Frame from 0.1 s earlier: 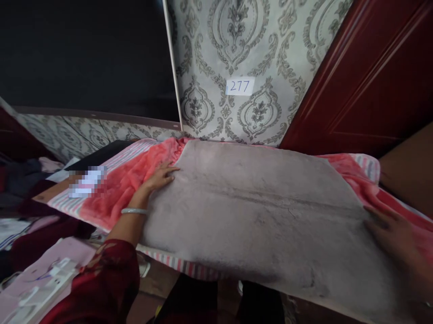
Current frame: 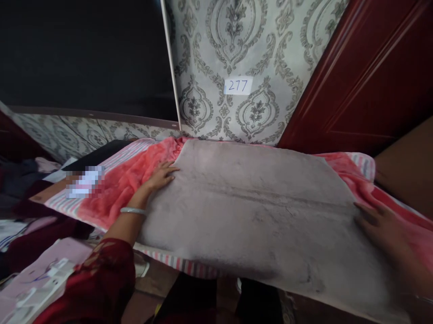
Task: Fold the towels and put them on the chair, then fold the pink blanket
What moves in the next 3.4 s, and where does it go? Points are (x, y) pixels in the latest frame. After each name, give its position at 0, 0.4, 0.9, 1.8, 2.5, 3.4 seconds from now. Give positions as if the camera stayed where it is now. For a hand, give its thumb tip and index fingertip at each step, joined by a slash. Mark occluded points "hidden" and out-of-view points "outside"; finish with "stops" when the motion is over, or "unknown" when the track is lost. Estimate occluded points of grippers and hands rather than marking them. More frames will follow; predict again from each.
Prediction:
large grey towel: (257, 209) (236, 198) (232, 193) (244, 199) (250, 219) (244, 219)
right hand: (355, 214)/(352, 205) (346, 209)/(339, 202) (369, 212)/(362, 201) (361, 211)/(354, 208) outside outside

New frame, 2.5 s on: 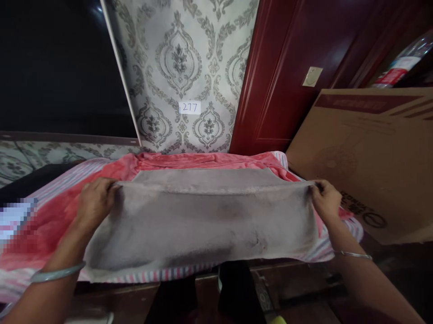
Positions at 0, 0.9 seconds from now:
left hand: (119, 185)/(118, 186) (86, 142)/(83, 142)
right hand: (311, 186)/(309, 184) (344, 152)/(342, 148)

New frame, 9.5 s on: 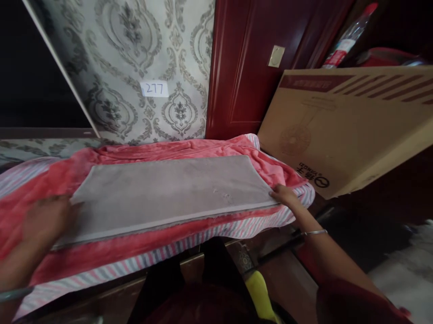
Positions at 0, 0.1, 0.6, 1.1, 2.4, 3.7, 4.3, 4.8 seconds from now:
large grey towel: (173, 192) (172, 189) (189, 192) stops
left hand: (83, 200)/(77, 205) (130, 191)/(127, 188) (208, 196)/(212, 185) (209, 198)/(213, 186) (119, 175)/(114, 170) (80, 223)/(77, 216) (163, 207)/(159, 192) (156, 233)/(154, 216)
right hand: (269, 191)/(271, 191) (264, 183)/(261, 180) (252, 179)/(251, 173) (236, 166)/(237, 161) (242, 164)/(243, 160) (257, 185)/(257, 181) (169, 189)/(165, 180) (168, 189)/(165, 181)

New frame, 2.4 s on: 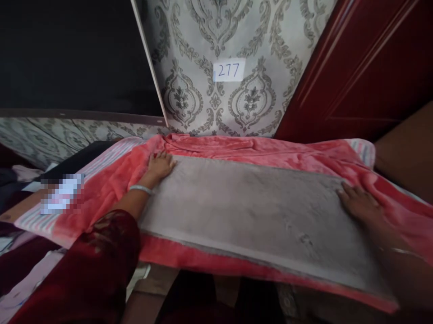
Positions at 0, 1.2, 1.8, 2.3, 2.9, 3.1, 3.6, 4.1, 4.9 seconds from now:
left hand: (177, 161)/(174, 155) (143, 203)/(143, 193) (212, 212)/(210, 191) (201, 243)/(202, 220) (168, 216)/(162, 200) (159, 213)/(157, 198) (156, 209)/(156, 196) (212, 190)/(217, 180) (266, 176)/(265, 165)
right hand: (336, 185)/(337, 176) (366, 232)/(361, 220) (221, 192)/(218, 179) (219, 190)/(217, 179) (178, 188)/(177, 176) (161, 210)/(156, 195) (217, 204)/(213, 187) (247, 223)/(237, 205) (254, 278)/(241, 241)

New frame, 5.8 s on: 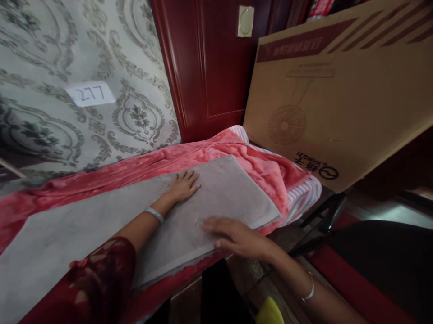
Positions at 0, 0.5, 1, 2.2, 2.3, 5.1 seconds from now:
large grey towel: (139, 225) (139, 225) (139, 225) (139, 225) (139, 225) (171, 232)
left hand: (200, 184)/(200, 173) (232, 169)/(233, 162) (232, 167)/(232, 159) outside outside outside
right hand: (211, 241)/(200, 221) (224, 198)/(225, 183) (226, 197)/(225, 184) (233, 199)/(230, 188) (233, 199)/(230, 188) (166, 230)/(165, 212)

